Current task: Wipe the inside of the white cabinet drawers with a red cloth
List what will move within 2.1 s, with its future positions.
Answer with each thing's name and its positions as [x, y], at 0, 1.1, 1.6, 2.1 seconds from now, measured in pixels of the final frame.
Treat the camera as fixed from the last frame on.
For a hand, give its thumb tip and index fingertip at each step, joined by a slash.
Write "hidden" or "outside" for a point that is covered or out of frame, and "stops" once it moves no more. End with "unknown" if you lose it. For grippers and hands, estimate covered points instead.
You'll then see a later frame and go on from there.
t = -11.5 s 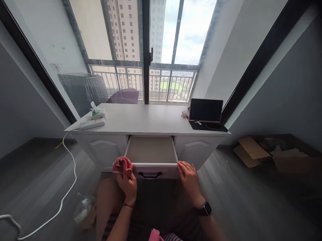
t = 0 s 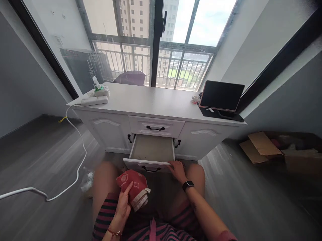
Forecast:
red cloth: [134, 187] [165, 169] hidden hidden
left hand: [133, 183]/[131, 180] [174, 171]/[170, 169] unknown

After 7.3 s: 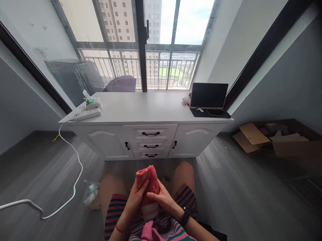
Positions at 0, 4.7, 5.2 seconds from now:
red cloth: [148, 185] hidden [135, 153]
white drawer with black handle: [150, 132] hidden [148, 158]

